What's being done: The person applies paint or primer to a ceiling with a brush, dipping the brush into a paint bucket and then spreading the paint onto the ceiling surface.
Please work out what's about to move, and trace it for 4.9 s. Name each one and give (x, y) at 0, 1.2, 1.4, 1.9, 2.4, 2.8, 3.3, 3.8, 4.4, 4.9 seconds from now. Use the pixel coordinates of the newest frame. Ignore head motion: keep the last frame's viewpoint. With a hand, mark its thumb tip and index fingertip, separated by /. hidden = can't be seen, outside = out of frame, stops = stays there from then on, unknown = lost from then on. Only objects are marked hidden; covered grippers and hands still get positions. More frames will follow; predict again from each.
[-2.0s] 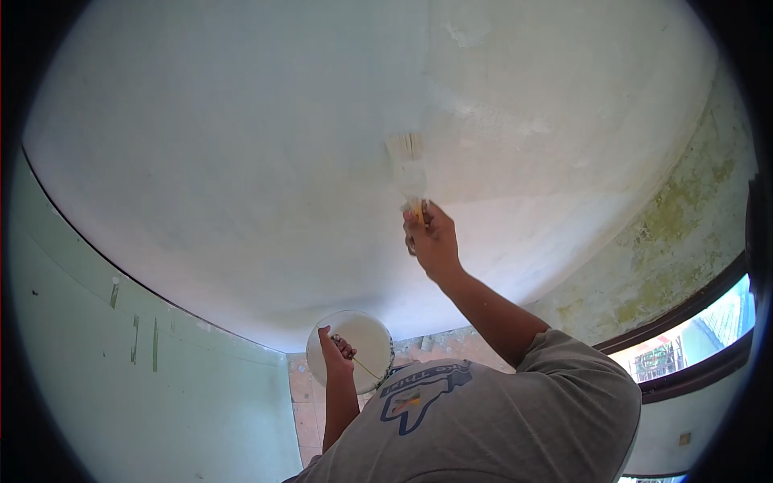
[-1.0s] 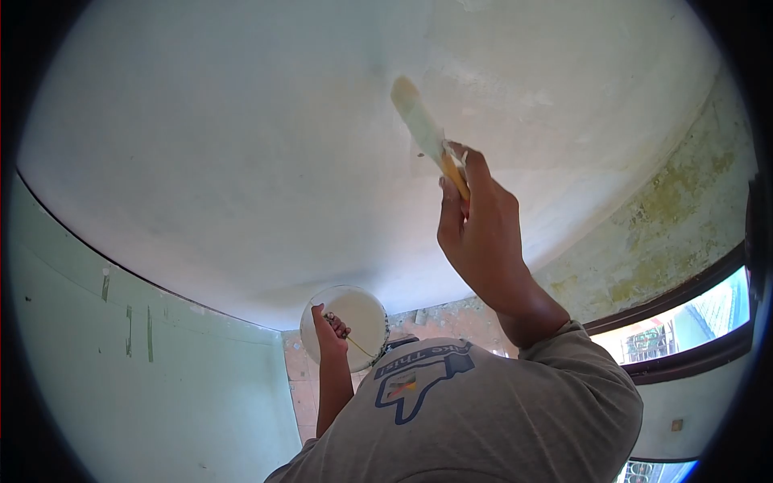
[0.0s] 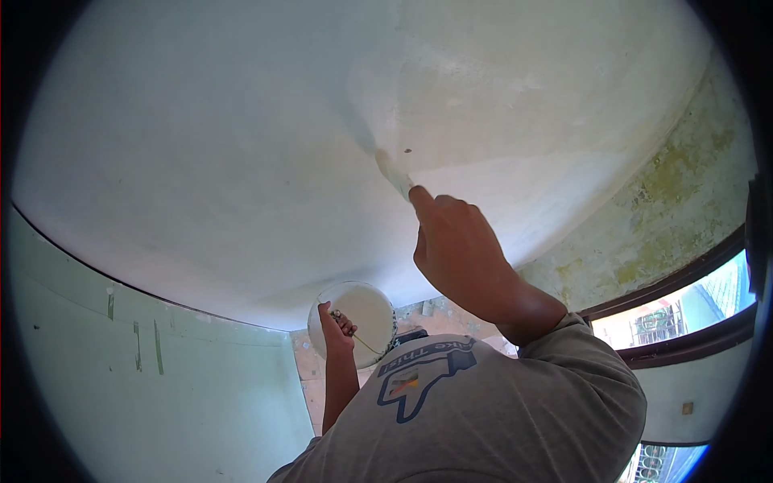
paintbrush with red and yellow handle: (403, 184) (412, 210) (412, 212) (404, 152) (388, 103) (380, 233) (357, 133) (396, 199) (448, 269) (448, 254)
left hand: (327, 301)/(335, 318) (326, 303)/(334, 319) (325, 305)/(334, 320) (324, 304)/(333, 321) (325, 305)/(334, 322) (324, 306)/(335, 322) (324, 308)/(334, 324) (325, 307)/(335, 323) (338, 308)/(339, 322) (347, 311)/(347, 320)
right hand: (429, 238)/(422, 209) (432, 218)/(442, 205) (419, 212)/(425, 193) (416, 157)/(417, 148) (406, 152)/(434, 155) (387, 267)/(384, 263) (380, 161)/(373, 159) (409, 243)/(398, 238) (448, 277)/(448, 272) (452, 255)/(456, 250)

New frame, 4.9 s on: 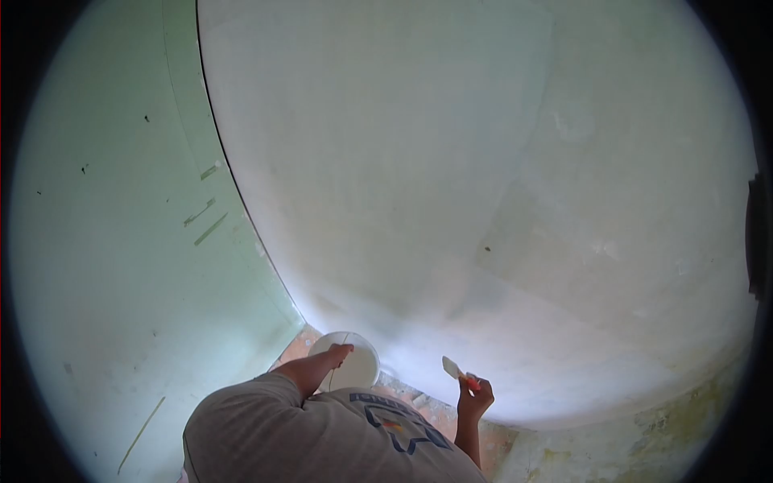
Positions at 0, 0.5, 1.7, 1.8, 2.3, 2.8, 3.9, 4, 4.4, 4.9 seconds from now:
paintbrush with red and yellow handle: (460, 376) (434, 383) (370, 362) (374, 357) (410, 362) (414, 371) (465, 351) (501, 338) (550, 287) (507, 286)
white paint bucket: (344, 363) (343, 361) (348, 344) (348, 344) (361, 336) (371, 345) (369, 349) stops
left hand: (355, 347)/(348, 353) (343, 337)/(342, 344) (354, 325)/(349, 331) (354, 326)/(350, 331) (346, 306)/(364, 333) (363, 299)/(372, 324) (374, 316)/(363, 331) stops
right hand: (462, 379)/(469, 378) (452, 387)/(452, 384) (370, 364)/(372, 362) (373, 360)/(376, 357) (435, 357)/(427, 359) (440, 369)/(430, 369) (498, 368)/(488, 362) (537, 364)/(525, 360) (534, 312)/(549, 319) (499, 300)/(500, 318)

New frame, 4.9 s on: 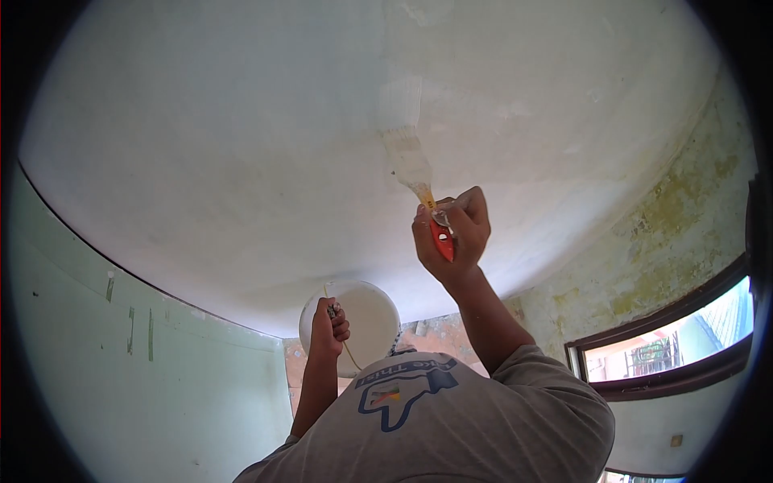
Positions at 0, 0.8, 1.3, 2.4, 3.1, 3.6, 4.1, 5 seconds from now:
paintbrush with red and yellow handle: (423, 191) (441, 133) (465, 135) (523, 133) (541, 155) (525, 184) (525, 192) (500, 206)
right hand: (424, 208)/(437, 222) (445, 149)/(460, 174) (467, 150)/(476, 166) (526, 146)/(535, 158) (544, 169)/(551, 181) (533, 197)/(536, 194) (534, 212)/(535, 199) (502, 222)/(508, 219)

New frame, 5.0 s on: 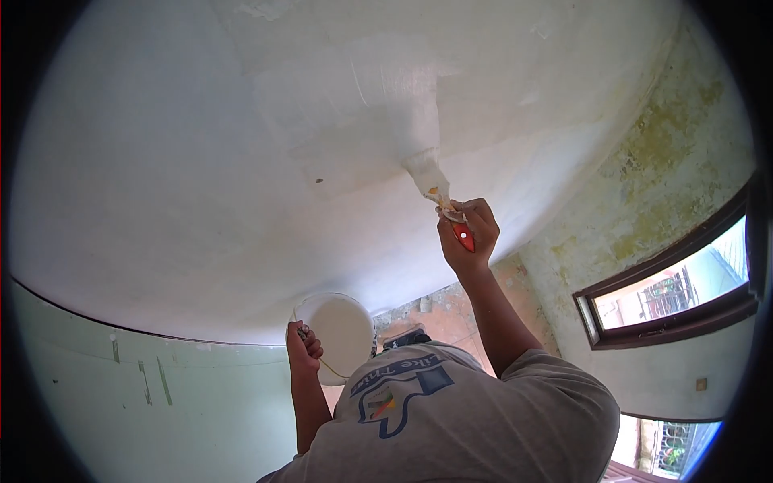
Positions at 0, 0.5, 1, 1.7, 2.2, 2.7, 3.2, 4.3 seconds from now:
paintbrush with red and yellow handle: (440, 197) (474, 134) (442, 164) (438, 208) (444, 226) (443, 134) (424, 149) (431, 164)
right hand: (446, 214)/(451, 210) (473, 158)/(492, 159) (448, 184)/(454, 174) (444, 220)/(449, 217) (452, 234)/(462, 233) (451, 152)/(465, 152) (431, 164)/(440, 158) (440, 187)/(448, 176)

